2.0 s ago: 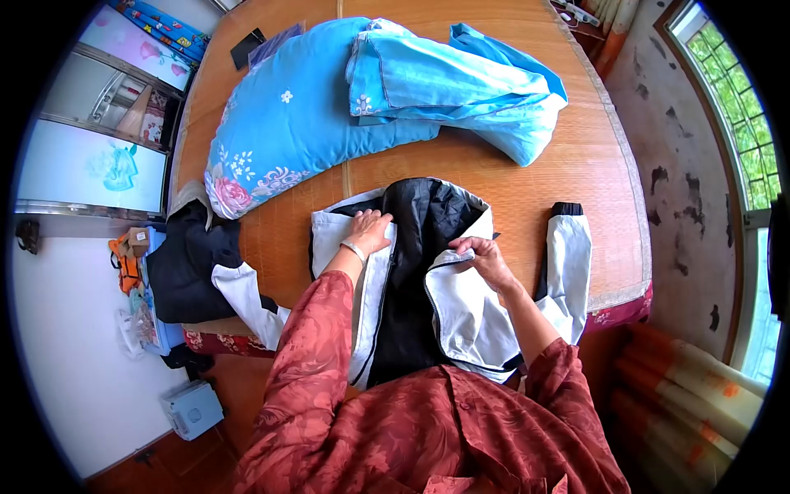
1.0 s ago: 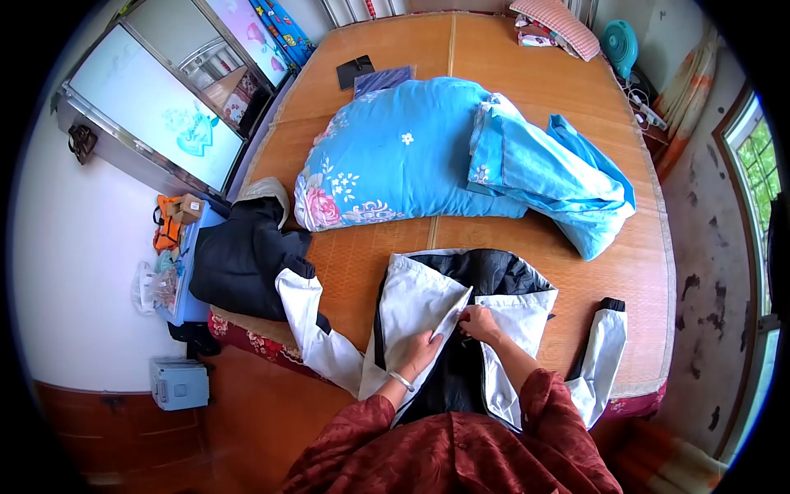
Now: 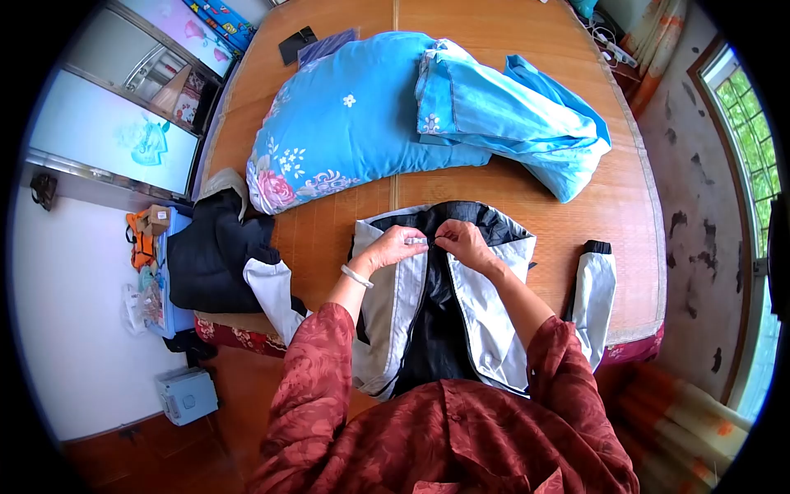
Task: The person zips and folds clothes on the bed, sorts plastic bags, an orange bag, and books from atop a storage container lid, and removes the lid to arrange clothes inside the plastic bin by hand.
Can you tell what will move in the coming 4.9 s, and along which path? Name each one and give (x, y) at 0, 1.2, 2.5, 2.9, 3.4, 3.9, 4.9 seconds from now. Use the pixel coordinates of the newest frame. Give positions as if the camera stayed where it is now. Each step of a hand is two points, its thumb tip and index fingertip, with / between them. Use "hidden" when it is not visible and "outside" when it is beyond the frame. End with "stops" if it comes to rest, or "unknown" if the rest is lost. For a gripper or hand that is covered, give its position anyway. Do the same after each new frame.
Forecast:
white and black jacket: (442, 303) (423, 345) (431, 353) (435, 354) (468, 363) (474, 352) (433, 318)
left hand: (427, 248)/(425, 242) (412, 307)/(417, 302) (424, 320)/(428, 316) (428, 328)/(432, 328) (439, 334)/(443, 323) (433, 327)/(428, 328) (421, 366)/(419, 370)
right hand: (438, 241)/(439, 237) (435, 319)/(435, 318) (443, 333)/(449, 334) (449, 327)/(451, 335) (448, 324)/(447, 320) (446, 312)/(447, 306) (447, 209)/(454, 208)

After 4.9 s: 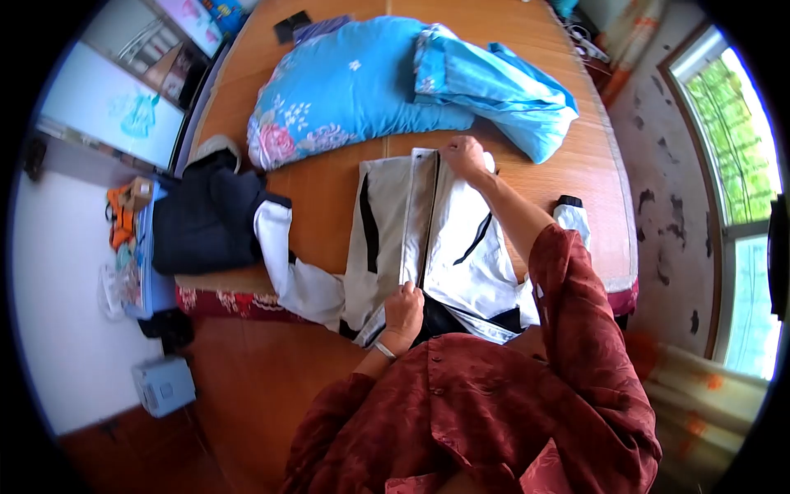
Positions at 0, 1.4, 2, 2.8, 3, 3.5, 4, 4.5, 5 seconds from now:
white and black jacket: (430, 245) (430, 246) (437, 248) (467, 235) (463, 237) (444, 242) (446, 243) (440, 260) (444, 251)
left hand: (419, 296)/(417, 300) (411, 337)/(405, 336) (443, 322)/(444, 308) (457, 237)/(457, 213) (448, 245)/(448, 221) (465, 299)/(466, 274) (460, 291)/(461, 275) (433, 341)/(420, 319) (441, 359)/(436, 348)
right hand: (441, 147)/(446, 149) (480, 311)/(484, 303) (498, 350)/(501, 334) (518, 313)/(527, 303) (512, 327)/(518, 312) (499, 310)/(502, 298) (493, 376)/(502, 376) (491, 344)/(492, 348) (456, 294)/(456, 285)

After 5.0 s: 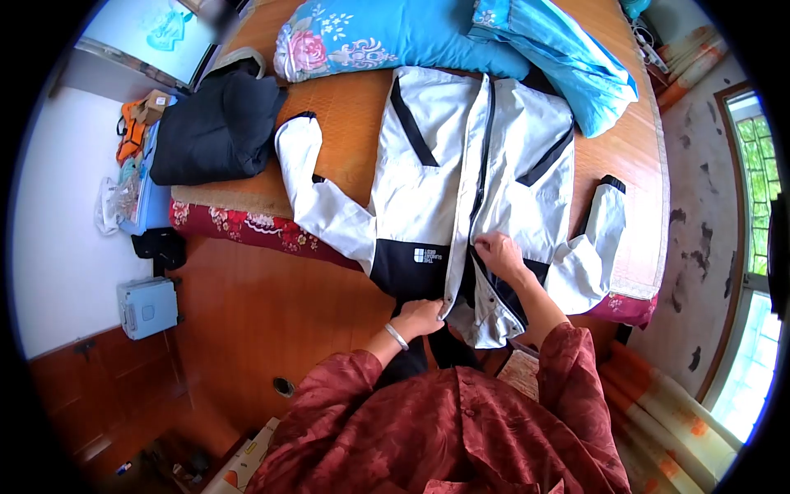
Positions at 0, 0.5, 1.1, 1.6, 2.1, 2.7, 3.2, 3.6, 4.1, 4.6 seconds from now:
white and black jacket: (473, 198) (474, 184) (476, 189) (475, 190) (479, 192) (476, 204) (484, 216) (475, 213) (483, 218) (472, 213)
left hand: (444, 322)/(440, 308) (469, 187)/(483, 171) (482, 181)/(494, 172) (482, 181)/(494, 173) (500, 184)/(511, 153) (482, 301)/(485, 279) (481, 302)/(483, 277) (464, 320)/(464, 301) (412, 290)/(417, 283) (328, 260)/(327, 259)
right hand: (478, 249)/(479, 240) (488, 201)/(486, 194) (486, 209)/(488, 209) (460, 301)/(463, 301) (449, 327)/(450, 317) (612, 271)/(602, 270) (540, 287)/(549, 263) (515, 321)/(524, 292) (566, 322)/(571, 304) (534, 290)/(544, 264)

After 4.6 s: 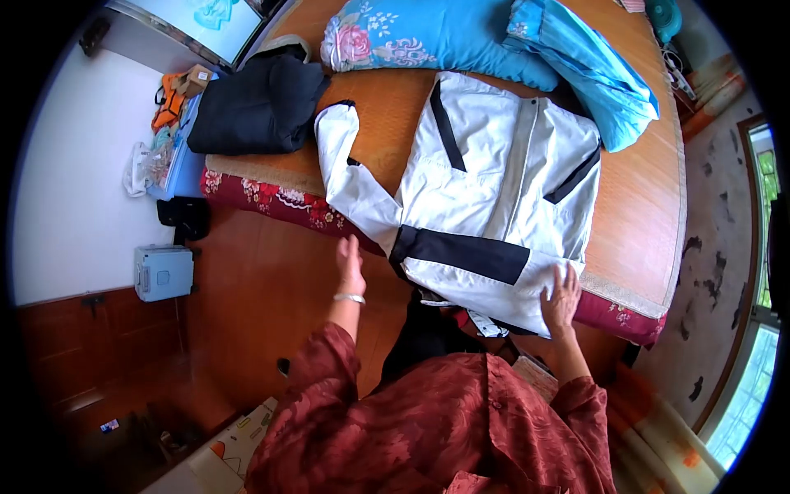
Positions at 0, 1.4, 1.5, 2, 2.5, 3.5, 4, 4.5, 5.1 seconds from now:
white and black jacket: (494, 207) (506, 212) (507, 212) (505, 215) (499, 225) (465, 201) (492, 221) (490, 229) (507, 175)
left hand: (353, 237)/(352, 237) (399, 262)/(400, 251) (393, 259)/(394, 251) (379, 264)/(380, 261) (378, 280)/(378, 276) (364, 279)/(375, 283) (375, 281)/(389, 278) (389, 297)/(396, 295) (429, 149)/(422, 140)
right hand: (546, 289)/(557, 263) (568, 279)/(588, 251) (570, 263)/(598, 240) (577, 294)/(575, 296) (529, 286)/(537, 273) (402, 195)/(409, 194) (576, 318)/(587, 312) (560, 331)/(558, 332) (589, 210)/(587, 206)

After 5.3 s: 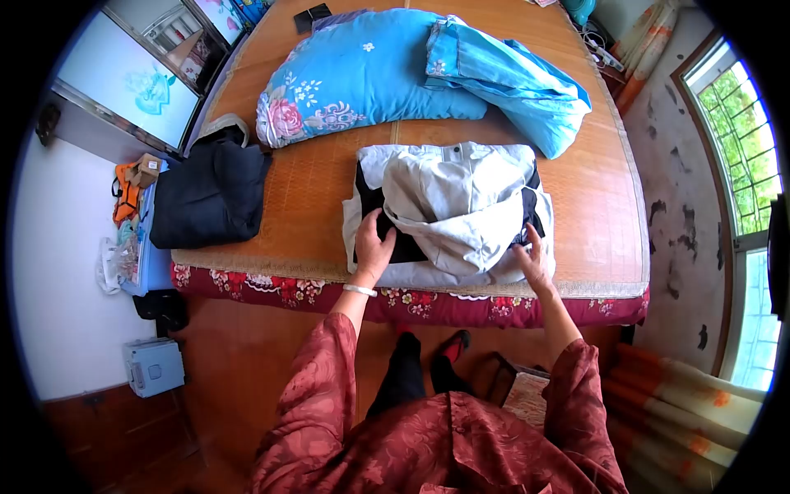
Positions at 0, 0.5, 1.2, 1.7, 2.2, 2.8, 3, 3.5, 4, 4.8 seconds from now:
white and black jacket: (449, 215) (439, 203) (464, 184) (467, 185) (480, 177) (462, 201) (460, 193) (455, 198) (447, 182) (424, 194)
left hand: (391, 230)/(377, 208) (390, 204)/(392, 196) (431, 141)/(412, 124) (419, 139)/(417, 151) (471, 158)/(475, 149) (447, 200)/(453, 195) (403, 149)/(390, 132) (382, 247)/(365, 227) (377, 177)/(353, 175) (206, 244)/(210, 246)
right hand: (515, 248)/(528, 225) (520, 200)/(519, 186) (516, 148)/(507, 164) (520, 211)/(526, 173) (527, 281)/(535, 240) (526, 209)/(527, 194) (506, 180)/(506, 172) (536, 241)/(551, 216) (523, 188)/(542, 178) (381, 169)/(388, 151)

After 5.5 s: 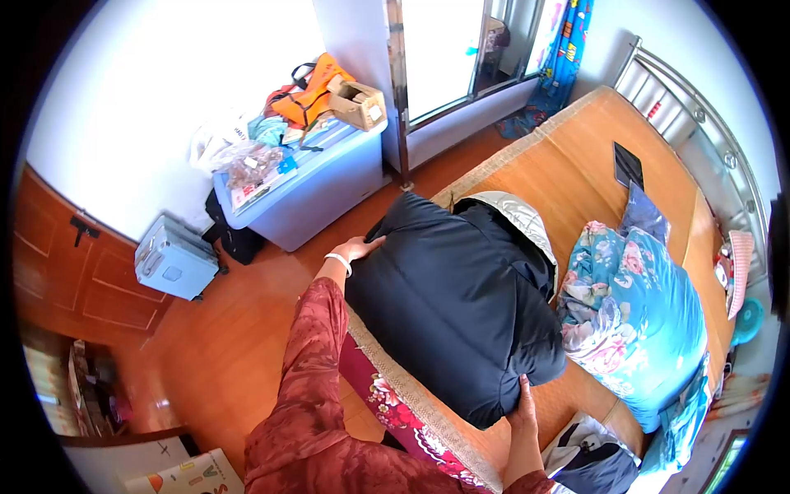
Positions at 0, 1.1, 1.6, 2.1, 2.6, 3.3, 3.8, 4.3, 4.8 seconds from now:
black puffer jacket with pale hood: (457, 303) (540, 422) outside (600, 490) (595, 468) (603, 483) stops
folded black garment: hidden (446, 299) (446, 299) (446, 299) (446, 299) (446, 299) (446, 299) (446, 299) (425, 335)
left hand: (384, 238)/(363, 241) (451, 384)/(448, 385) outside outside/(561, 493) outside/(531, 488) (248, 427)/(254, 425) (239, 398)/(243, 395) (257, 312)/(265, 311) (336, 303)/(346, 301)
right hand: (523, 376)/(511, 372) (592, 482)/(596, 465) unknown

